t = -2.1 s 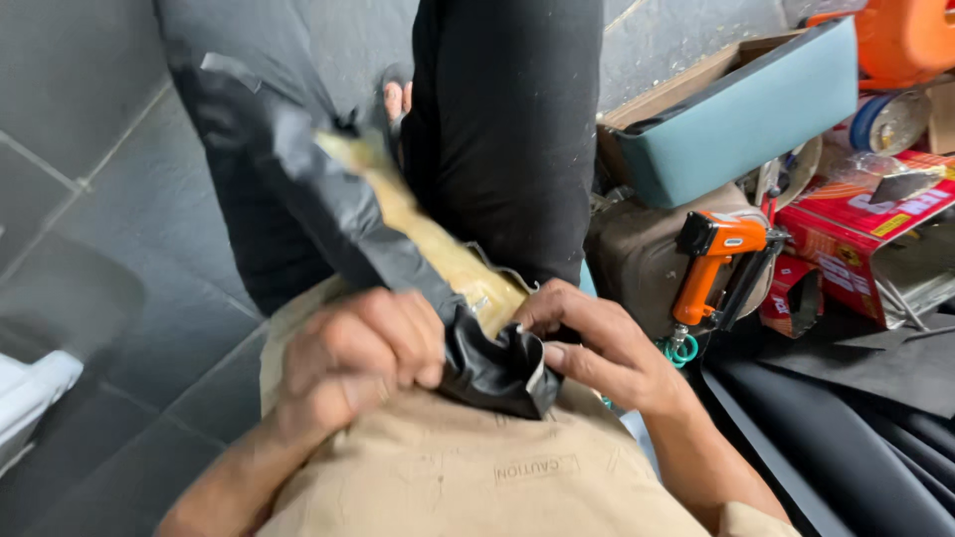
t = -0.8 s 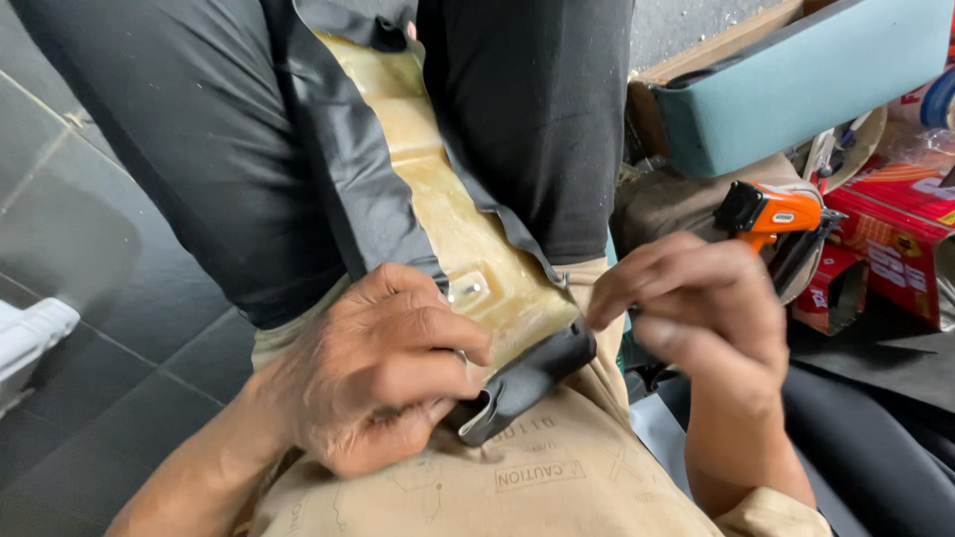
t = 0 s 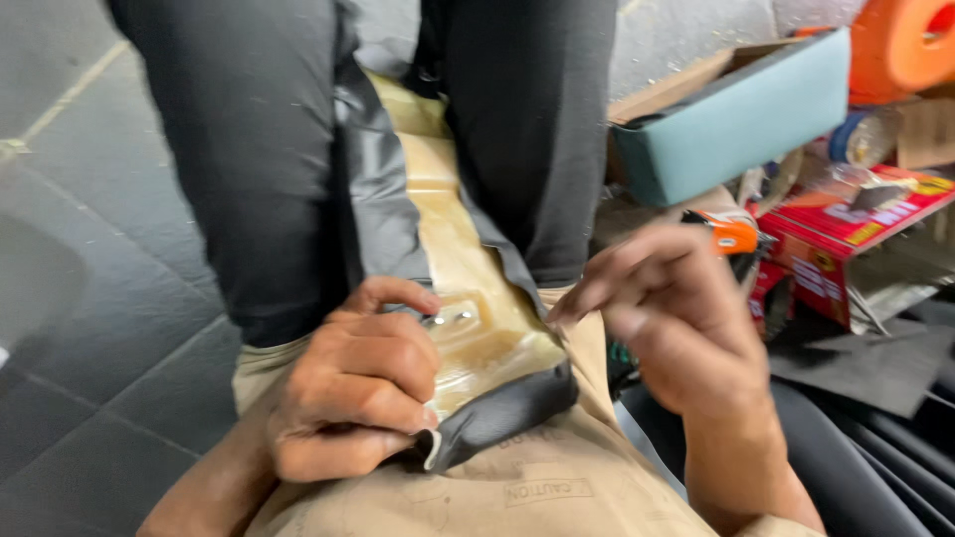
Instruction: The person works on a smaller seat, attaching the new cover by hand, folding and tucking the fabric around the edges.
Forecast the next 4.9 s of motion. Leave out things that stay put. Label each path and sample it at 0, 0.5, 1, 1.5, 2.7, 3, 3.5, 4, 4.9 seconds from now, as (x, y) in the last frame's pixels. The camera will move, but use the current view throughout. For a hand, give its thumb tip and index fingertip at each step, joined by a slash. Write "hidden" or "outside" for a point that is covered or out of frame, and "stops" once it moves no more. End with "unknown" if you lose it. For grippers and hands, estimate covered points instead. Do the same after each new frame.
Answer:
small yellowish seat base with black vinyl cover: (448, 254) (424, 260) (401, 259) (382, 260) (487, 188) (505, 168) (479, 153) (462, 215) (426, 237)
left hand: (414, 431)/(418, 436) (419, 417)/(430, 412) (430, 428)/(431, 429) (333, 421)/(384, 438) (571, 386)/(510, 351) (542, 366)/(491, 344) (601, 318)/(576, 328) (557, 389)/(556, 376) (543, 276)/(543, 314)
right hand: (622, 320)/(624, 279) (533, 410)/(511, 368) (504, 480)/(506, 469) (480, 427)/(463, 378) (673, 315)/(659, 286) (650, 306)/(637, 270) (649, 389)/(633, 385) (633, 434)/(621, 420) (540, 411)/(584, 417)

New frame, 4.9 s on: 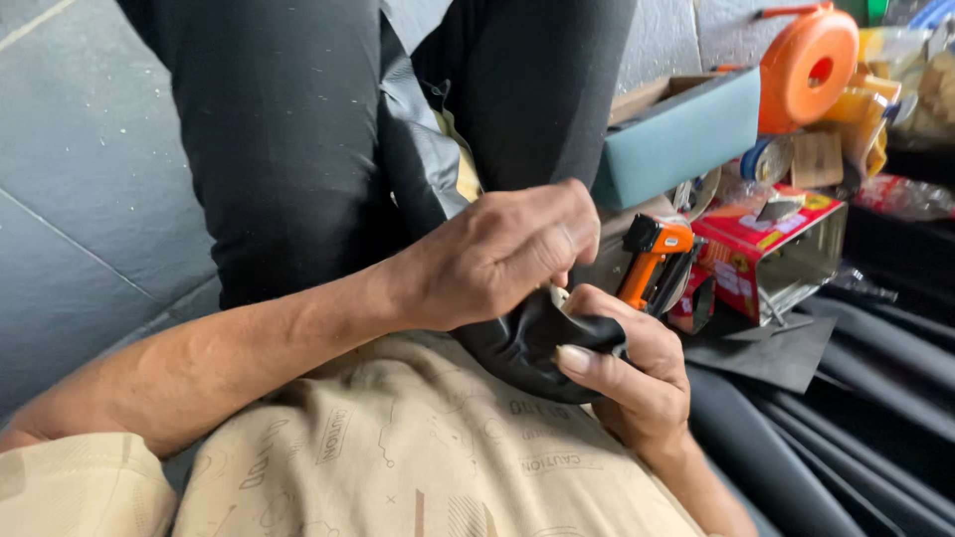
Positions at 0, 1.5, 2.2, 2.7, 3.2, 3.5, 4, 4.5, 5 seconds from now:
small yellowish seat base with black vinyl cover: (470, 216) (471, 224) (472, 228) (476, 225) (482, 221) (476, 224) (497, 229) (502, 230) (503, 236)
left hand: (588, 246)/(575, 283) (562, 347)/(534, 342) (571, 343)/(541, 331) (539, 342)/(520, 334) (553, 337)/(568, 342) (558, 326)/(543, 327) (519, 302)/(574, 253) (496, 334)/(553, 288) (494, 345)/(523, 353)
right hand: (566, 369)/(596, 378) (597, 407)/(605, 408) (611, 343)/(609, 363) (631, 388)/(576, 345) (638, 417)/(583, 365) (644, 423)/(644, 320) (624, 373)/(568, 280) (675, 314)/(696, 241) (598, 351)/(560, 317)

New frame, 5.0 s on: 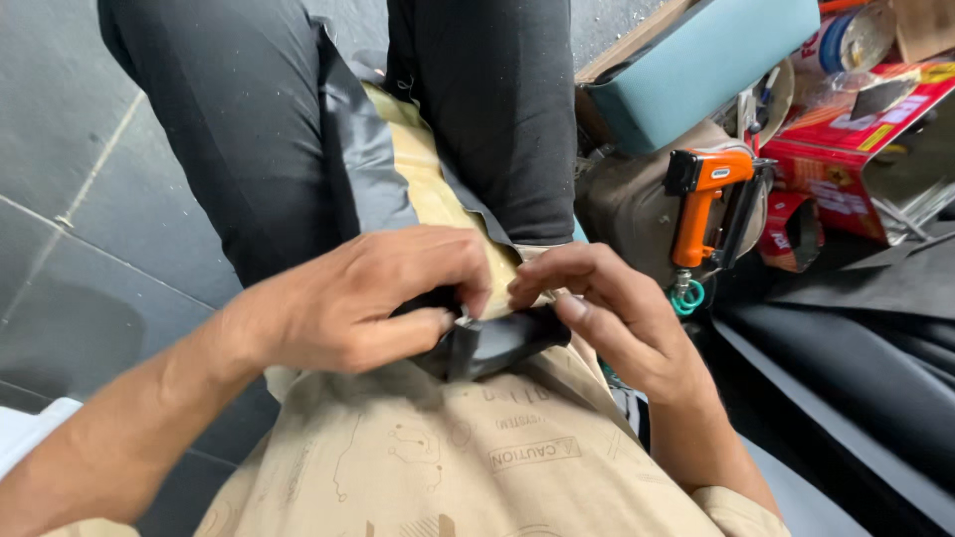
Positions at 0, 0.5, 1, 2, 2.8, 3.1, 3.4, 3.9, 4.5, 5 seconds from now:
small yellowish seat base with black vinyl cover: (430, 213) (421, 219) (400, 218) (225, 342) (132, 344) (184, 334) (162, 332) (202, 374) (247, 314) (231, 326)
left hand: (435, 325)/(466, 328) (416, 329)/(435, 335) (290, 328)/(305, 306) (205, 444)/(205, 415) outside outside outside (139, 410)/(189, 349) (228, 373)/(296, 340) (224, 322)/(246, 345)
right hand: (568, 310)/(530, 281) (487, 339)/(469, 341) (552, 268)/(530, 243) (331, 393)/(295, 410) (136, 319)/(183, 302) (197, 345)/(155, 289) (199, 310)/(214, 282) (301, 428)/(325, 408) (347, 319)/(367, 310) (333, 351)/(350, 337)

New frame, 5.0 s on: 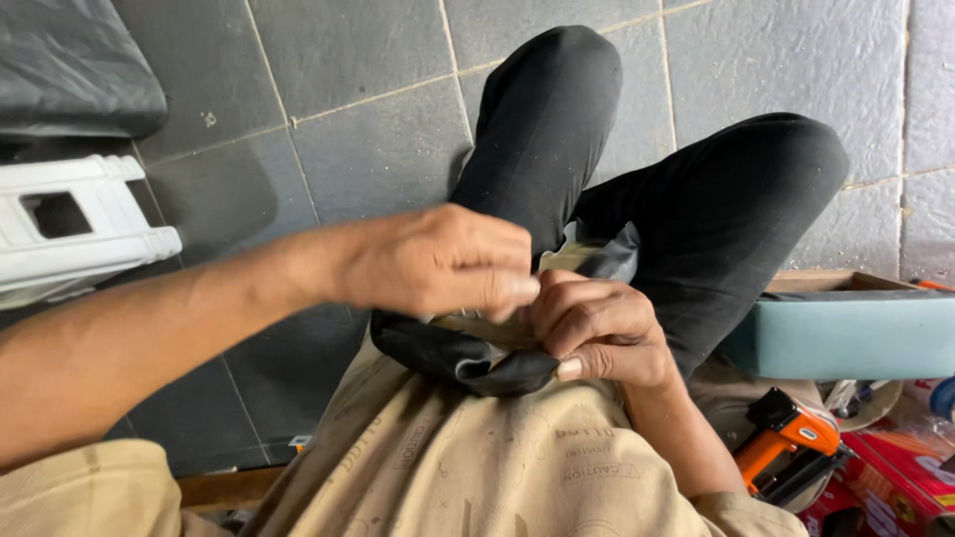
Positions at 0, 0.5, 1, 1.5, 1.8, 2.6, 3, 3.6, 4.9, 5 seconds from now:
small yellowish seat base with black vinyl cover: (507, 316) (522, 316) (528, 318) (524, 324) (516, 335) (498, 393) (478, 336) (451, 345) (450, 373) (451, 372)
left hand: (529, 318)/(510, 335) (574, 345)/(632, 351) (527, 362)/(581, 358) (513, 392)/(597, 376) (507, 413)/(585, 413) (539, 394)/(453, 370) (450, 379)/(427, 338) (281, 213)/(311, 236) (428, 442)/(449, 413) (422, 440)/(437, 399)
right hand: (563, 380)/(558, 374) (557, 363)/(558, 354) (576, 373)/(570, 365) (580, 396)/(582, 388) (585, 394)/(577, 388) (526, 391)/(526, 382) (470, 310)/(464, 307) (439, 401)/(414, 379) (505, 401)/(514, 375) (501, 382)/(508, 360)

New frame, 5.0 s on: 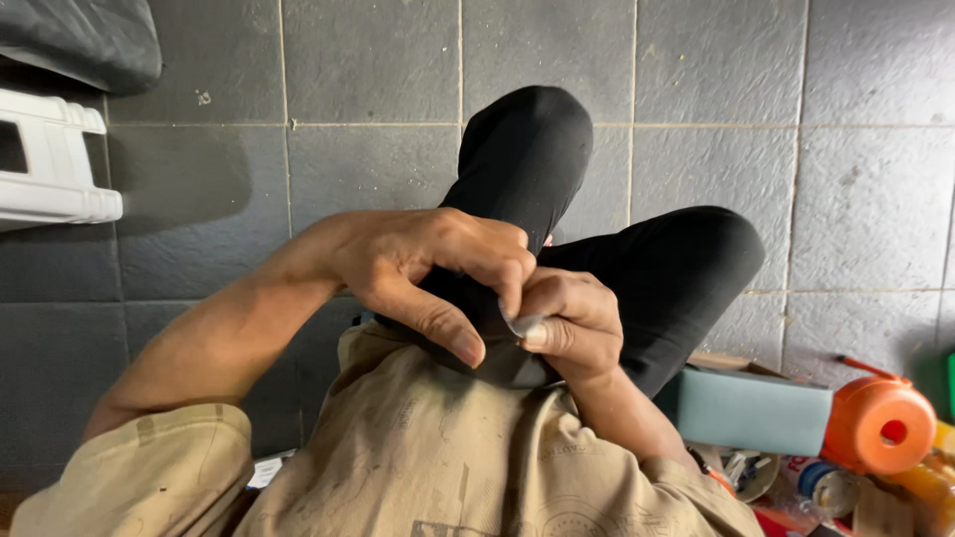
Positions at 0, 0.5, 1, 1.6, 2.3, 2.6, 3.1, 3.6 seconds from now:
small yellowish seat base with black vinyl cover: (492, 331) (446, 354) (464, 356) (482, 347) (467, 360) (470, 351) (494, 312) (524, 301)
left hand: (481, 369)/(492, 341) (446, 348)/(430, 347) (469, 449)/(453, 423) (519, 351)/(522, 297) (407, 366)/(458, 346) (400, 376)/(404, 369) (466, 265)/(447, 272) (465, 266)/(444, 278)
right hand: (526, 352)/(525, 342) (499, 335)/(489, 339) (500, 380)/(516, 378) (519, 332)/(508, 334) (448, 340)/(448, 357) (447, 332)/(447, 333) (498, 303)/(490, 302) (505, 293)/(502, 312)

